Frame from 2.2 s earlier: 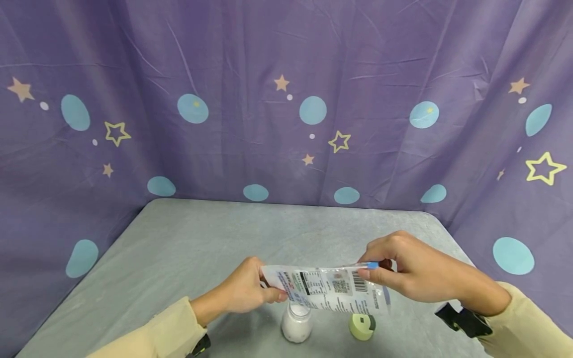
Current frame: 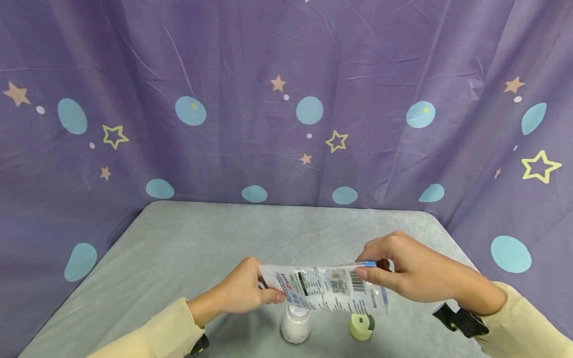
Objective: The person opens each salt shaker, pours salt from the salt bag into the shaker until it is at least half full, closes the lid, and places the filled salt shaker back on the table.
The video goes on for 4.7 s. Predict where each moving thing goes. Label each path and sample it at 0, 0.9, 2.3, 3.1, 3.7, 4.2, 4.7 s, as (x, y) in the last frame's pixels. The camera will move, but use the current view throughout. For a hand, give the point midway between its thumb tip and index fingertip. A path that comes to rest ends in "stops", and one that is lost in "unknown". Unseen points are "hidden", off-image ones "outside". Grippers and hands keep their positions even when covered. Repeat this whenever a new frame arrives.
white printed salt bag: (325, 288) (328, 290) (334, 293) (332, 288) (332, 282) (334, 277) (333, 271)
left hand: (280, 297) (281, 296) (284, 282) (291, 268) (301, 257) (309, 250) (315, 246)
right hand: (350, 278) (360, 283) (368, 301) (359, 307) (348, 303) (347, 298) (342, 293)

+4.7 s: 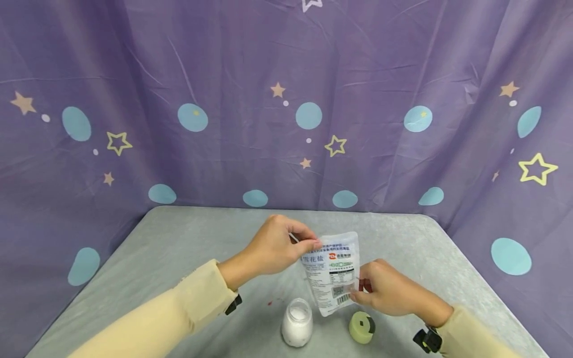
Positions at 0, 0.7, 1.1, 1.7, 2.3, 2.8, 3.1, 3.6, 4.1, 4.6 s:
left hand: (314, 248) (318, 241) (320, 239) (318, 242) (320, 242) (305, 239) (294, 241) (283, 255) (278, 269) (274, 281)
right hand: (341, 295) (330, 281) (327, 275) (326, 279) (327, 282) (333, 287) (334, 286) (339, 287) (341, 288) (343, 296)

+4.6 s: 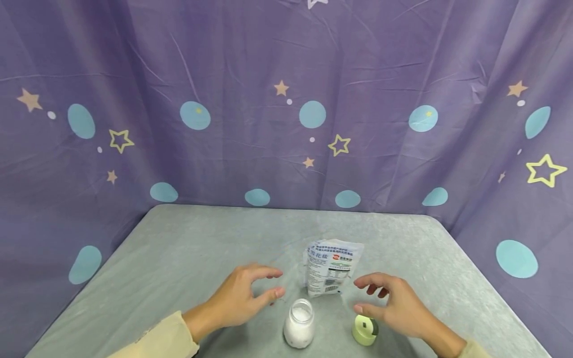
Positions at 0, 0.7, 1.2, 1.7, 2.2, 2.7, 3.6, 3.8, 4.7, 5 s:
light green shaker lid: (365, 329) (365, 329) (365, 329) (365, 329) (364, 328) (361, 326) (350, 323) (348, 322) (340, 316) (336, 313)
left hand: (277, 282) (275, 294) (272, 296) (273, 303) (272, 309) (272, 314) (286, 327) (289, 328) (298, 327) (299, 327)
right hand: (347, 297) (353, 309) (355, 323) (355, 328) (354, 331) (352, 327) (341, 324) (339, 324) (332, 316) (327, 313)

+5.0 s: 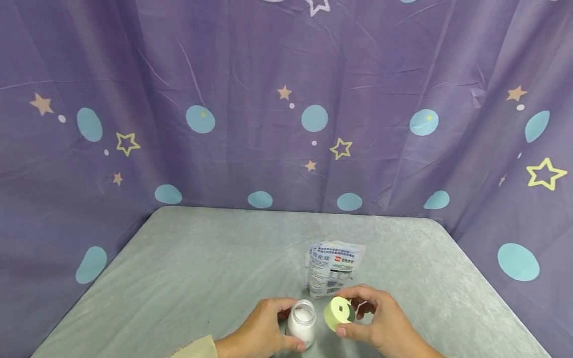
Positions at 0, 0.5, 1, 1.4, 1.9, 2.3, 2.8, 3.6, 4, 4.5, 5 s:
light green shaker lid: (338, 313) (329, 310) (320, 306) (314, 304) (311, 303) (309, 304) (306, 307) (304, 308) (311, 307) (320, 308) (323, 309)
right hand: (329, 313) (318, 309) (310, 305) (304, 303) (299, 304) (297, 307) (294, 309) (292, 311) (300, 310) (309, 312) (312, 313)

